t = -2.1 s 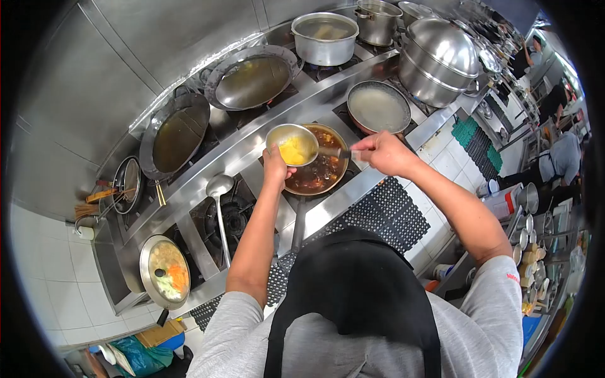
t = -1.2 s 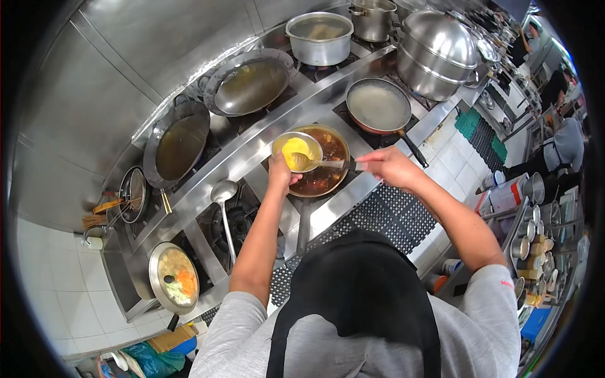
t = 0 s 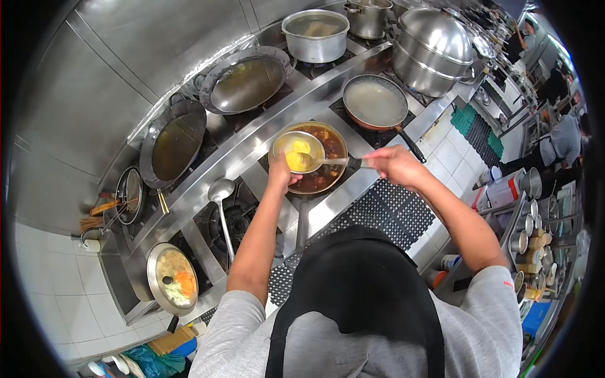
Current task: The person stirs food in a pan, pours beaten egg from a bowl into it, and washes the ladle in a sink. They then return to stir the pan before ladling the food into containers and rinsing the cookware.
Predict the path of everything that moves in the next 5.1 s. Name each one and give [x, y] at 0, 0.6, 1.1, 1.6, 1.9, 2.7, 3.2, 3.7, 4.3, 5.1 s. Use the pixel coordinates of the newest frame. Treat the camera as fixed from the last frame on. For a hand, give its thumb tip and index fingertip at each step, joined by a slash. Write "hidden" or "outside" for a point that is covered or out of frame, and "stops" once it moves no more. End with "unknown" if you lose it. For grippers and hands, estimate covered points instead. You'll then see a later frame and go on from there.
small steel bowl: [299, 152] [298, 153] [298, 156] [290, 146] [283, 130] [278, 130] [290, 105] [255, 105] [279, 114] [258, 109]
slotted steel spoon with black grip: [340, 162] [342, 168] [344, 152] [353, 151] [368, 155] [365, 167] [370, 164] [363, 159] [370, 148] [367, 148]
left hand: [280, 147]/[287, 152] [281, 148]/[287, 152] [281, 153]/[287, 156] [271, 145]/[271, 147] [264, 129]/[262, 131] [259, 128]/[256, 129] [272, 105]/[261, 105] [238, 108]/[231, 111] [255, 115]/[258, 115] [237, 109]/[233, 108]
right hand: [366, 164]/[361, 161] [367, 169]/[362, 168] [372, 156]/[367, 156] [395, 157]/[388, 152] [395, 164]/[392, 161] [386, 179]/[384, 171] [391, 180]/[389, 170] [387, 175]/[384, 166] [394, 165]/[391, 156] [392, 168]/[389, 156]

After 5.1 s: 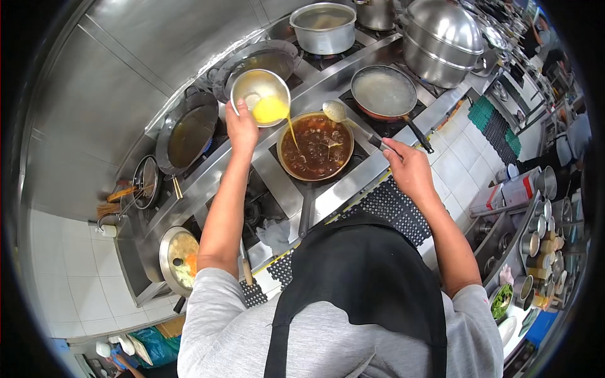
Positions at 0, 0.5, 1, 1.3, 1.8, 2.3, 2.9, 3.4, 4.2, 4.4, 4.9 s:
small steel bowl: [261, 98] [265, 77] [263, 76] [278, 72] [290, 126] [227, 184] [163, 325] [134, 301] [167, 270] stops
slotted steel spoon with black grip: [364, 133] [370, 128] [366, 129] [364, 137] [355, 150] [215, 221] [150, 332] [124, 295] [130, 269] [122, 265] [115, 245]
left hand: [240, 98]/[238, 98] [245, 79]/[240, 80] [241, 78]/[233, 77] [265, 79]/[251, 60] [277, 134]/[289, 132] [215, 207]/[231, 206] [161, 336]/[166, 330] [134, 310]/[136, 307] [156, 254]/[157, 254] [125, 225]/[130, 224] [126, 217]/[127, 215]
right hand: [388, 153]/[387, 142] [396, 153]/[396, 141] [391, 154]/[391, 143] [386, 161]/[386, 148] [377, 174]/[379, 162] [271, 258]/[263, 239] [162, 333]/[160, 330] [133, 299]/[134, 296] [132, 284]/[136, 280] [125, 279]/[129, 274] [118, 253]/[121, 248]

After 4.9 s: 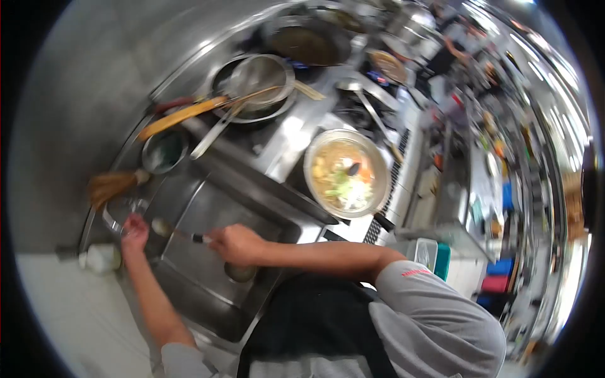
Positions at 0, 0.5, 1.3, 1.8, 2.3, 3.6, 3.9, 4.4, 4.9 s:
slotted steel spoon with black grip: [189, 236] [172, 246] [163, 246] [169, 246] [182, 253] [181, 260] [180, 258] [177, 253] [175, 256]
left hand: [129, 218]/[130, 213] [160, 244]/[170, 240] [140, 245]/[152, 236] [163, 235]/[169, 238] [134, 247]/[149, 247] [152, 239]/[160, 238] [135, 248]/[150, 251] [163, 239]/[176, 242] [136, 247]/[148, 252]
right hand: [213, 247]/[210, 235] [197, 251]/[193, 242] [183, 250]/[182, 246] [192, 256]/[186, 244] [202, 257]/[203, 265] [208, 275]/[210, 268] [211, 259]/[209, 272] [202, 269]/[206, 264] [204, 257]/[203, 269]

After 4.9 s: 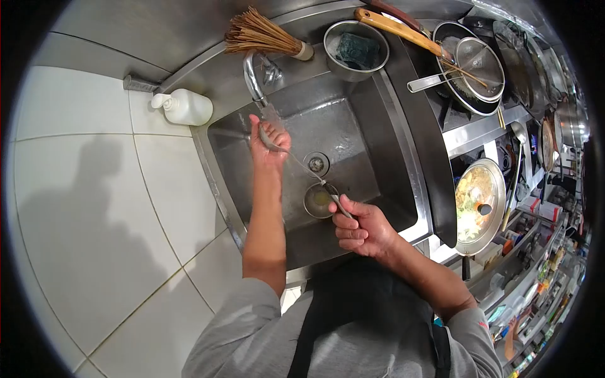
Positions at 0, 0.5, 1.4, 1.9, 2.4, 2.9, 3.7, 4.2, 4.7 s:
slotted steel spoon with black grip: [310, 171] [310, 175] [393, 249] [463, 323] [487, 340] [481, 316] [535, 248] [566, 220] [564, 206]
chrome faucet handle: [271, 73] [271, 73] [296, 88] [409, 203] hidden hidden hidden hidden hidden
left hand: [246, 121]/[258, 135] [275, 128]/[280, 129] [310, 129]/[300, 98] [399, 262]/[385, 249] [507, 340]/[499, 341] [495, 304]/[493, 297] [540, 247]/[536, 244] [524, 215]/[519, 212] [532, 204]/[529, 205]
right hand: [344, 197]/[337, 210] [325, 202]/[332, 200] [411, 274]/[410, 263] [465, 330]/[455, 330] [469, 355]/[467, 353] [472, 327]/[467, 326] [532, 257]/[529, 258] [561, 232]/[560, 231] [563, 218]/[561, 218]

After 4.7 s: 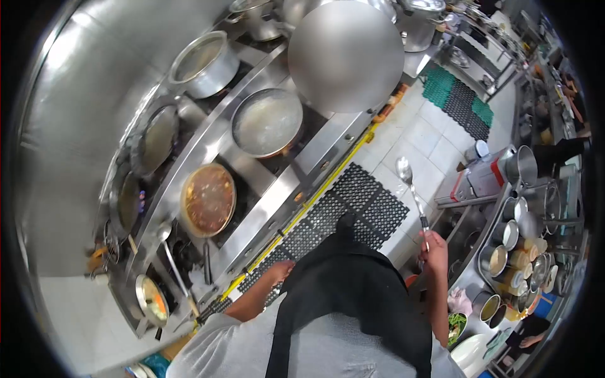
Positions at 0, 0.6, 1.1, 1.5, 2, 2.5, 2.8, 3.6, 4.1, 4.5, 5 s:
left hand: [290, 264]/[293, 265] [295, 192]/[297, 197] [295, 195]/[292, 201] [296, 194]/[293, 199] [299, 192]/[297, 198] [301, 192]/[297, 197] [301, 191]/[293, 194] [310, 198]/[304, 207] [254, 313]/[251, 316] [202, 303]/[189, 303] [192, 311]/[190, 310]
right hand: [427, 231]/[420, 235] [559, 222]/[561, 224] [555, 216]/[559, 217] [551, 181]/[557, 184] [538, 153]/[547, 151] [536, 153]/[542, 150] [537, 159]/[542, 152] [540, 174]/[540, 163] [458, 145]/[454, 133] [324, 265]/[327, 253] [245, 289]/[247, 278]

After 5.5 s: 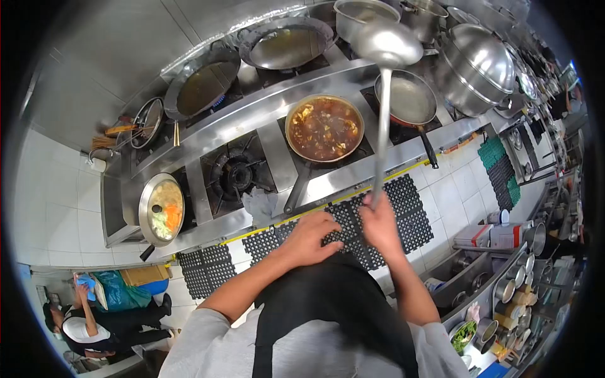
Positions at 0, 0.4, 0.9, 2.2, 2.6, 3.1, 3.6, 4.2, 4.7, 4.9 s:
long steel ladle with wooden handle: [383, 132] [362, 157] [354, 152] [342, 164] [335, 161] [337, 160] [354, 168] [340, 176] [340, 176] [350, 171]
grey cleaning cloth: [260, 204] [260, 204] [260, 204] [204, 159] [226, 135] [249, 127] [197, 201] [230, 207] stops
left hand: [337, 241]/[336, 222] [305, 184]/[308, 196] [310, 188]/[307, 198] [204, 161]/[190, 154] [230, 137]/[230, 137] [245, 134]/[248, 128] [208, 217]/[204, 213] [237, 214]/[233, 204] [304, 185]/[309, 195] [301, 189]/[306, 198]
right hand: [365, 208]/[369, 200] [365, 210]/[373, 197] [355, 187]/[364, 177] [342, 194]/[343, 197] [337, 191]/[338, 192] [341, 192]/[342, 193] [356, 194]/[356, 191] [342, 193]/[338, 195] [345, 215]/[347, 204] [353, 205]/[358, 192]

